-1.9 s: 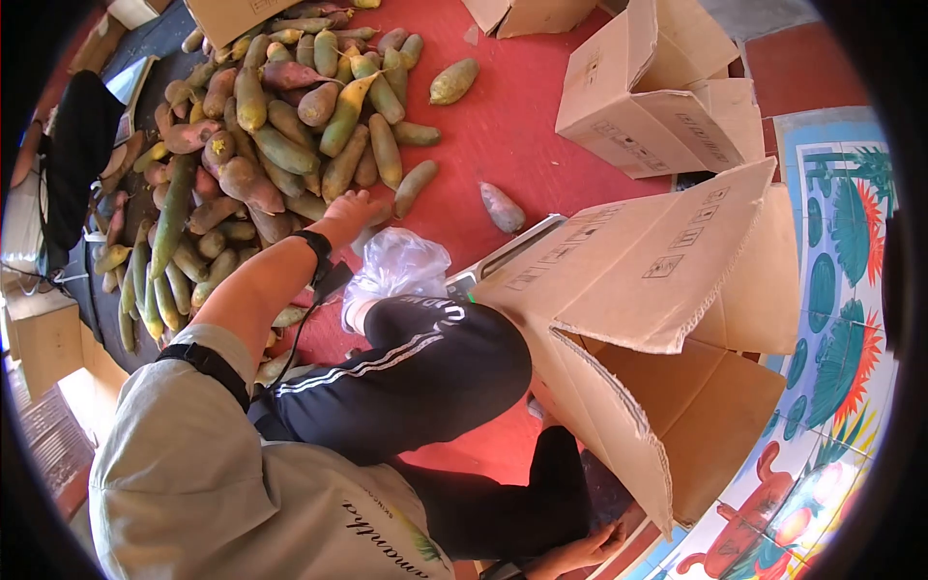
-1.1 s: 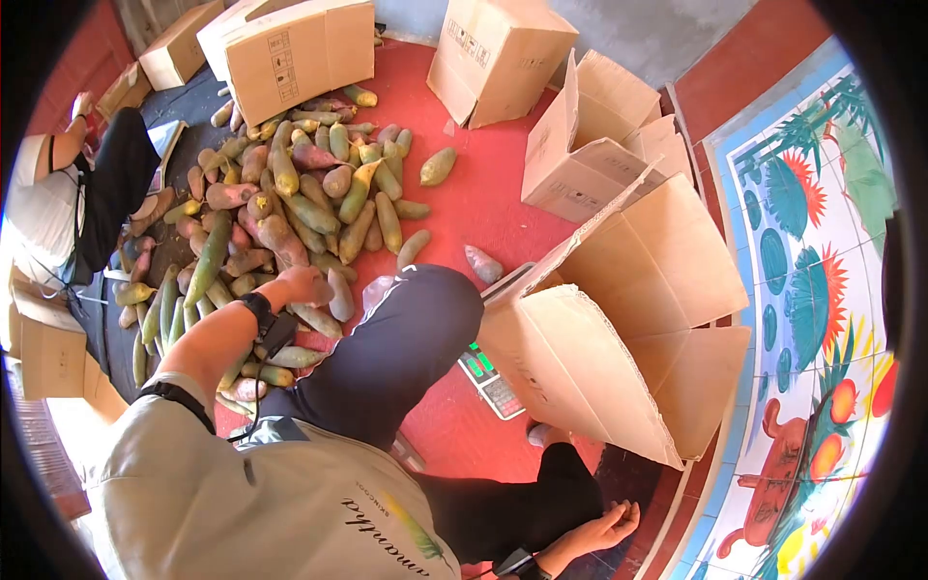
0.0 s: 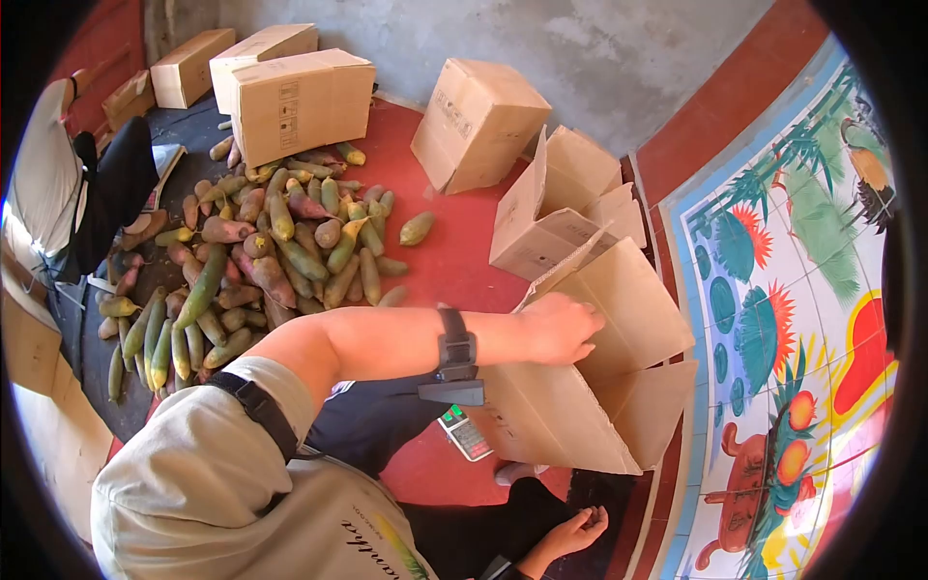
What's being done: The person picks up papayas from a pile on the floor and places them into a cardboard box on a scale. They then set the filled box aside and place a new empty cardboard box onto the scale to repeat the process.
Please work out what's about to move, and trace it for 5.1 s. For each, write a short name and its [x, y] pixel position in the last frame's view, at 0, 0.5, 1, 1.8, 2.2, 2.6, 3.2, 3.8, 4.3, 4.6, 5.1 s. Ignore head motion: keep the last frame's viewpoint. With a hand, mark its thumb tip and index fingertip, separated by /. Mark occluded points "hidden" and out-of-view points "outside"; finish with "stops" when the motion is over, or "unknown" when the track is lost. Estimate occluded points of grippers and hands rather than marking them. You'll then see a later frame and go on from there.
grey-brown papaya: [330, 337] [330, 337] [330, 337] [330, 337] [330, 337] [330, 337] [330, 337] [330, 337] [330, 337] [331, 350] [459, 246]
left hand: [583, 348]/[584, 329] [567, 364]/[566, 347] [490, 370]/[514, 345] [496, 360]/[520, 335] [498, 363]/[523, 341] [500, 366]/[523, 340] [386, 316]/[397, 288] [314, 346]/[325, 327] [303, 344]/[305, 334] [316, 359]/[315, 347] [426, 264]/[419, 235]
right hand: [591, 513]/[600, 508] [588, 515]/[598, 510] outside outside outside unknown

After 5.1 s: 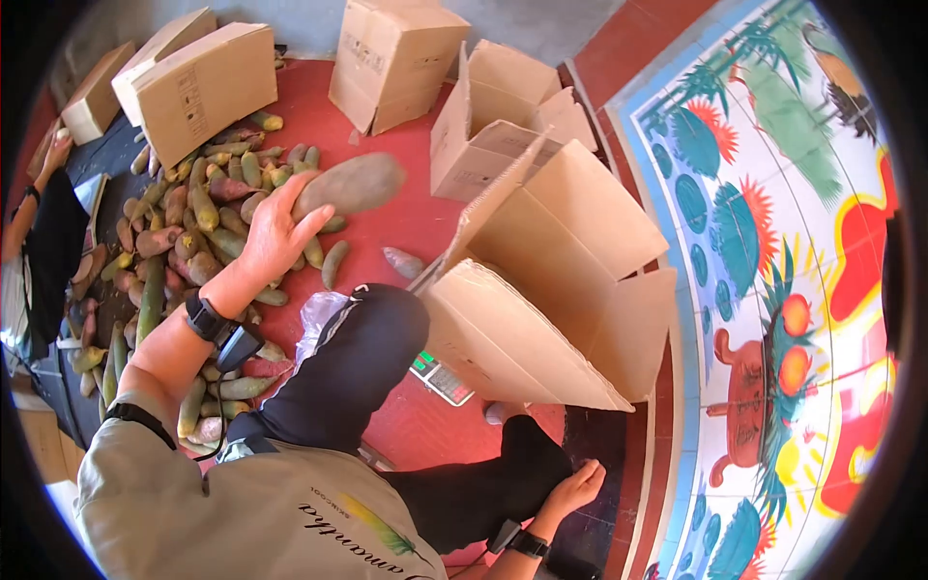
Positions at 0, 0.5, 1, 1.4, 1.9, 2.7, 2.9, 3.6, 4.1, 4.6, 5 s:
grey-brown papaya: [349, 186] [542, 286] hidden hidden hidden hidden hidden hidden hidden hidden hidden
left hand: [330, 216]/[318, 185] [525, 276]/[530, 243] [513, 270]/[511, 259] [446, 390]/[468, 399] outside outside outside outside [326, 551]/[336, 558] [321, 294]/[336, 283] [218, 337]/[220, 334]

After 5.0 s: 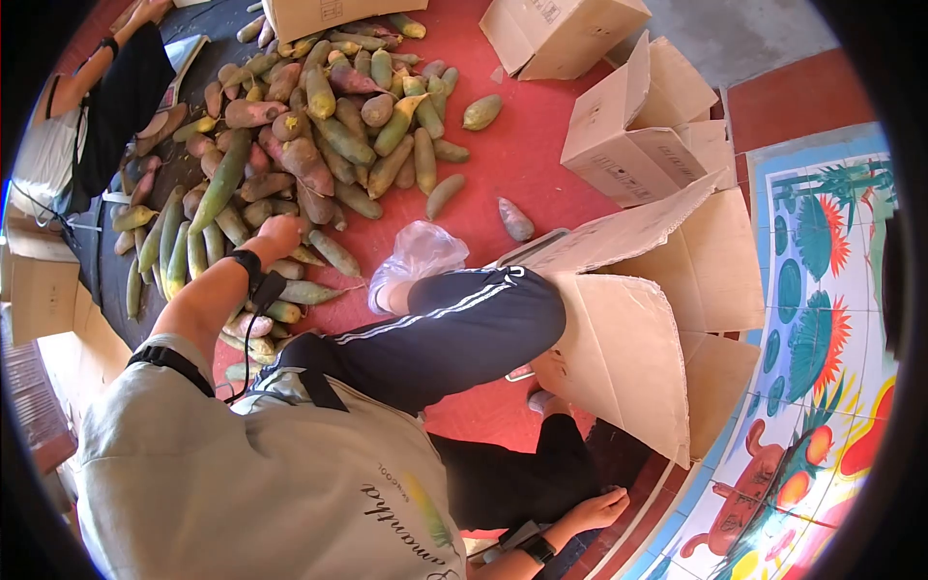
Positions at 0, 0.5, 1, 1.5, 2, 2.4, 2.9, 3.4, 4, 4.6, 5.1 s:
dark green papaya: hidden hidden hidden [262, 239] [254, 217] [337, 180] [742, 180] [688, 314] hidden hidden hidden
left hand: [295, 234]/[297, 231] [280, 271]/[283, 262] [275, 251]/[280, 236] [238, 253]/[247, 229] [243, 224]/[247, 201] [334, 169]/[320, 146] [756, 171]/[755, 110] [688, 330]/[708, 302] [685, 336]/[691, 324] [557, 220]/[581, 213] [370, 230]/[370, 228]

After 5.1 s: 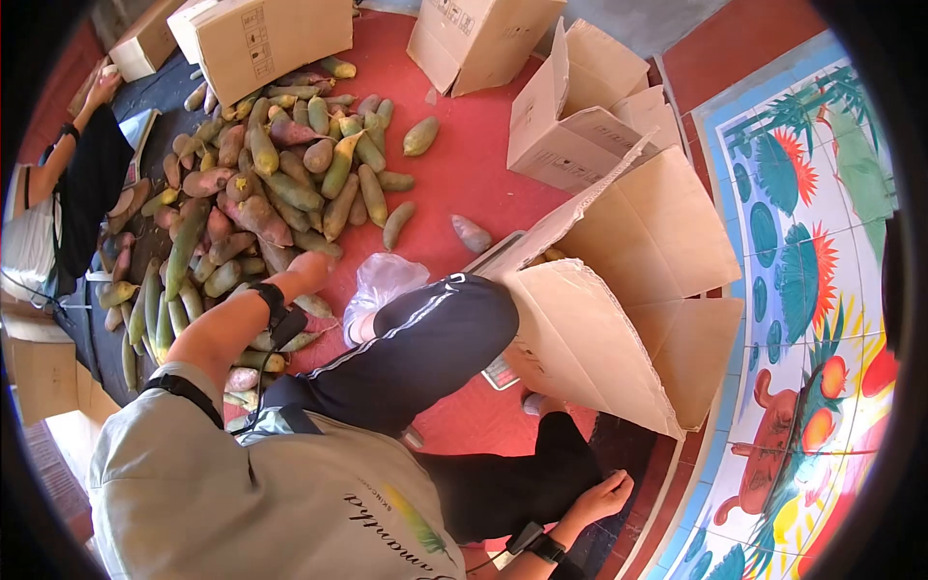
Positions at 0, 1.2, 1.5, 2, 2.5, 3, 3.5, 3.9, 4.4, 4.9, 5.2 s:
pale green papaya: [313, 304] [312, 326] [312, 332] [322, 267] [556, 138] [633, 317] hidden hidden hidden hidden hidden
left hand: [329, 271]/[329, 269] [318, 323]/[320, 317] [309, 323]/[310, 317] [318, 262]/[318, 237] [522, 151]/[515, 96] [630, 311]/[652, 286] [599, 323]/[636, 304] [504, 333]/[538, 320] stops
right hand: [624, 472]/[618, 474] [622, 461]/[617, 467] [622, 462]/[616, 467] [620, 464]/[616, 468] [619, 460]/[615, 464] [619, 464]/[616, 468] [620, 464]/[615, 470] [617, 462]/[612, 469] [618, 461]/[613, 468] [622, 471]/[622, 474] [603, 488]/[609, 485]

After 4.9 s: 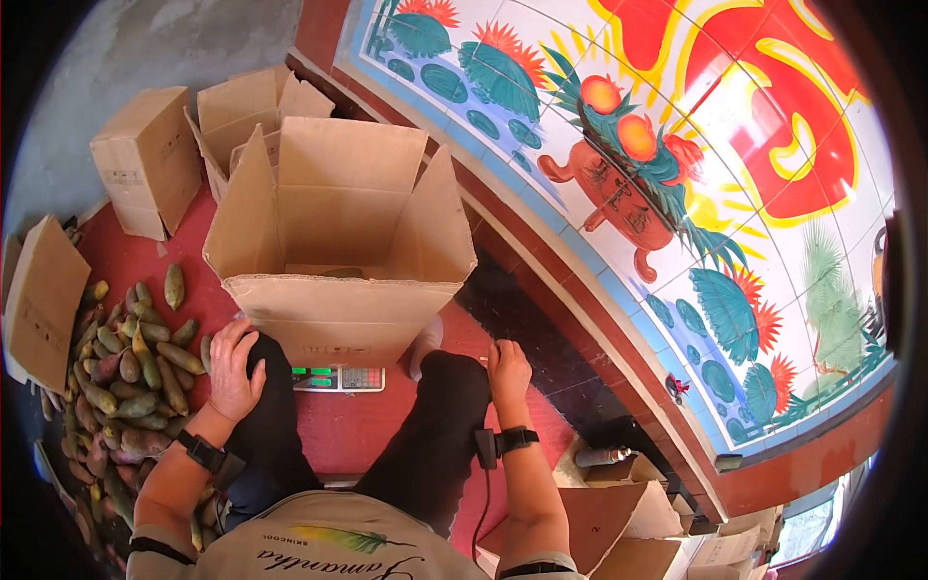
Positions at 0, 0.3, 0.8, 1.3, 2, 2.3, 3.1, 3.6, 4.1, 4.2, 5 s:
left hand: [258, 362]/[253, 335] [261, 361]/[257, 333] [260, 358]/[257, 330] [257, 356]/[253, 326] [261, 352]/[259, 323] [259, 353]/[257, 323] [260, 354]/[257, 324] [269, 362]/[261, 331] [202, 425]/[190, 404] [198, 451]/[186, 432] [193, 512]/[179, 496]
right hand: [493, 346]/[498, 348] [494, 373]/[496, 365] [492, 370]/[493, 356] [492, 349]/[495, 337] [487, 366]/[493, 351] [489, 363]/[494, 347] [499, 378]/[502, 360] [484, 366]/[488, 346] [483, 348]/[478, 332] [494, 343]/[489, 328] [485, 341]/[483, 332]

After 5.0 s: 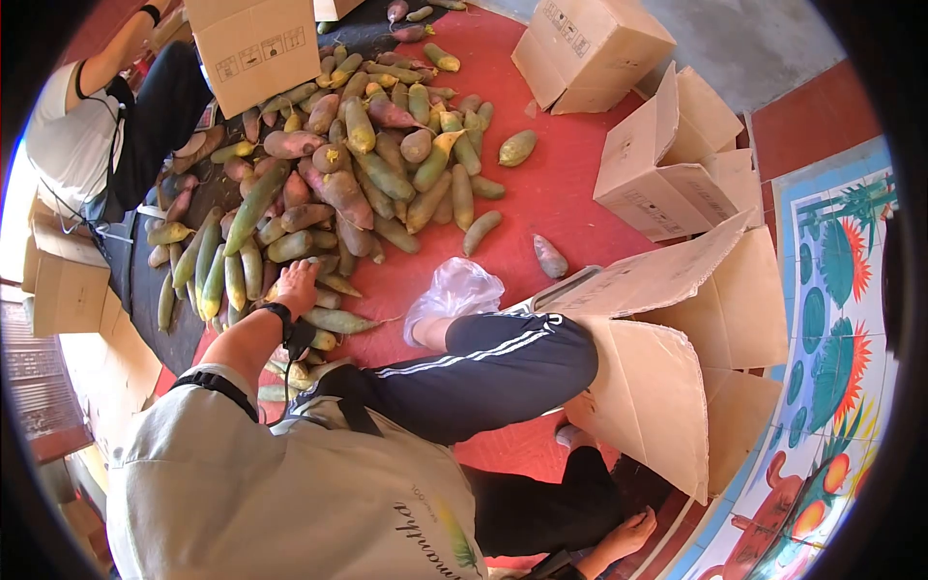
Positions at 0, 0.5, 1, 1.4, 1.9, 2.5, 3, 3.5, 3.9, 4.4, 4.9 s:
green papaya with yellow tip: [278, 289] [285, 275] [293, 262] [295, 244] [614, 150] [736, 389] hidden hidden hidden hidden hidden
left hand: [311, 287]/[318, 264] [302, 260]/[312, 241] [288, 280]/[301, 250] [301, 239]/[292, 218] [504, 135]/[508, 85] [720, 384]/[737, 354] [696, 409]/[721, 398] [411, 244]/[425, 229] [296, 280]/[298, 268] [292, 304]/[291, 277] [291, 305]/[286, 286]

